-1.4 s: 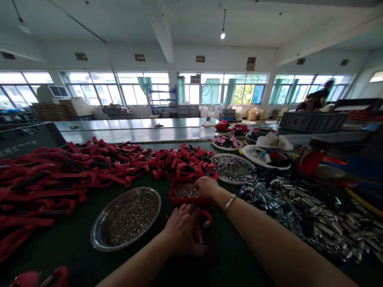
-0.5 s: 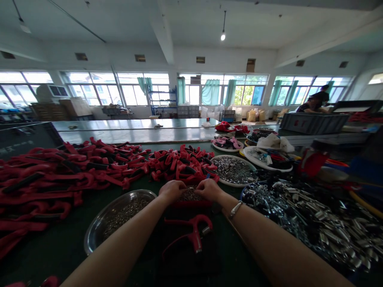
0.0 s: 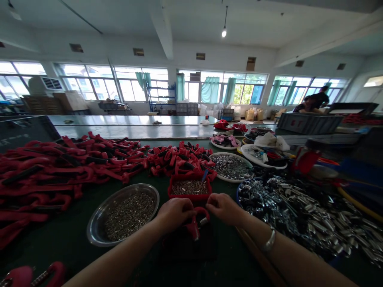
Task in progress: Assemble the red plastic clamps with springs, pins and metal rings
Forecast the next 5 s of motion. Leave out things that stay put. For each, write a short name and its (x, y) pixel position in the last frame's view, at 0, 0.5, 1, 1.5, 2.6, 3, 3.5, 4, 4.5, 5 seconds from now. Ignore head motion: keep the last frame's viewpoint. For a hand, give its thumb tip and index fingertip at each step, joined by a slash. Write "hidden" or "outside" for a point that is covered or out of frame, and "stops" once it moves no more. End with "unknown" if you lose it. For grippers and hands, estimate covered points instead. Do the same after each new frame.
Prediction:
wooden-handled hammer: (251, 246) (251, 246) (251, 246) (251, 246) (236, 238) (228, 237) (230, 234) (243, 230) (244, 233) (245, 236)
left hand: (197, 213)/(192, 213) (196, 213)/(192, 216) (196, 216)/(193, 219) (200, 260)/(195, 208) (196, 263)/(195, 209) (195, 261)/(194, 209) (197, 262)/(195, 209) (193, 253)/(194, 216) (191, 198)/(192, 225) (186, 218)/(182, 203)
right hand: (207, 205)/(208, 208) (210, 210)/(211, 216) (210, 212)/(210, 218) (220, 226)/(205, 212) (253, 270)/(239, 235) (238, 263)/(225, 227) (239, 261)/(225, 224) (247, 239)/(242, 223) (204, 216)/(201, 216) (204, 177)/(210, 176)

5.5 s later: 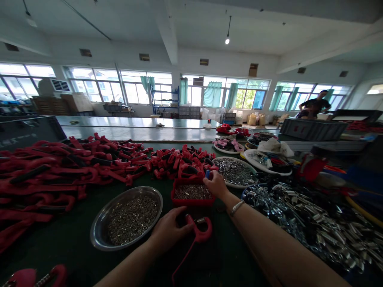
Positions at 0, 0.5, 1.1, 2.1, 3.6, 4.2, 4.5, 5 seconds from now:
blue-handled pick tool: (208, 175) (219, 199) (223, 202) (222, 205) (214, 214) (210, 213) (212, 205) (213, 203)
right hand: (205, 178)/(207, 176) (213, 195)/(215, 197) (215, 201)/(218, 201) (219, 195)/(220, 201) (206, 212)/(208, 209) (203, 211)/(206, 212) (205, 200)/(207, 206) (204, 203)/(208, 204)

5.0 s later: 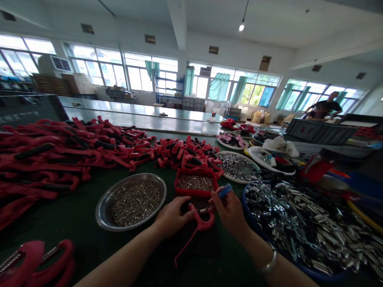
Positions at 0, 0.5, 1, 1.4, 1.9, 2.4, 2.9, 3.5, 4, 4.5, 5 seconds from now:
red plastic clamp: (200, 224) (200, 225) (200, 225) (199, 224) (187, 240) (187, 240) (187, 240) (200, 223) stops
blue-handled pick tool: (220, 195) (214, 198) (217, 198) (219, 197) (213, 170) stops
left hand: (194, 211)/(190, 198) (193, 209)/(190, 198) (193, 209)/(190, 198) (192, 209)/(190, 197) (158, 198)/(160, 193) (138, 200)/(140, 200) (142, 194)/(142, 196) (190, 208)/(192, 209) stops
right hand: (210, 195)/(214, 196) (205, 197)/(208, 197) (210, 190)/(213, 196) (211, 193)/(214, 197) (210, 169)/(215, 163) (144, 203)/(147, 197) (150, 197)/(147, 198) (212, 205)/(210, 208) (212, 206)/(210, 208) (210, 207)/(208, 208) (211, 207)/(210, 206)

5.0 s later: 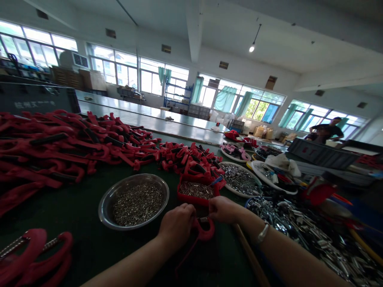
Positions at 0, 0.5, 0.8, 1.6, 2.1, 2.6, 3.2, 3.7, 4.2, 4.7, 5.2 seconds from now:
red plastic clamp: (201, 232) (203, 233) (203, 233) (193, 228) (192, 229) (201, 232) (202, 232) (202, 232) (201, 232) (208, 234) (200, 238)
left hand: (191, 214)/(193, 217) (210, 212)/(204, 219) (201, 211)/(196, 214) (186, 221)/(189, 225) (190, 219)/(192, 223) (197, 219)/(200, 223) (196, 225)/(199, 228) (200, 224)/(204, 226) (198, 218)/(198, 221) (210, 217)/(201, 225) (209, 213)/(200, 220)
right hand: (213, 217)/(212, 215) (205, 214)/(202, 214) (204, 219)/(200, 223) (207, 229)/(199, 228) (213, 242)/(197, 223) (212, 249)/(200, 225) (215, 256)/(200, 225) (214, 256)/(200, 226) (212, 255)/(200, 226) (216, 237)/(208, 221) (203, 216)/(203, 221)

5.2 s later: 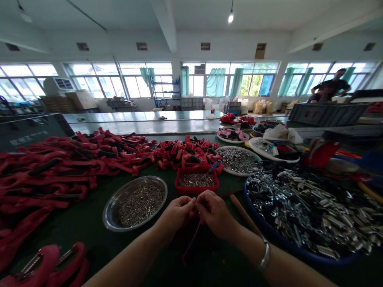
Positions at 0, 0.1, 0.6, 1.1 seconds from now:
left hand: (200, 199)/(195, 207) (198, 199)/(194, 207) (195, 201)/(194, 211) (190, 219)/(189, 215)

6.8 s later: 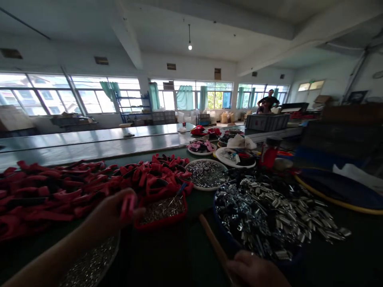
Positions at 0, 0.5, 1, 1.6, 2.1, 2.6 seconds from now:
wooden-handled hammer: (218, 249) (226, 263) stops
red plastic clamp: (127, 207) (177, 254) (173, 250) (173, 254) (183, 247) (232, 202)
metal spring latch: hidden hidden hidden hidden (265, 212) (272, 232)
left hand: (140, 215)/(131, 212) (193, 256)/(181, 262) (189, 251)/(179, 259) (189, 252)/(179, 258) (198, 247)/(192, 252) (230, 201)/(231, 203)
right hand: (239, 260)/(230, 253) (253, 209)/(250, 206) (277, 221)/(265, 215) (277, 221)/(273, 221) (264, 210)/(265, 211) (275, 231)/(268, 231)

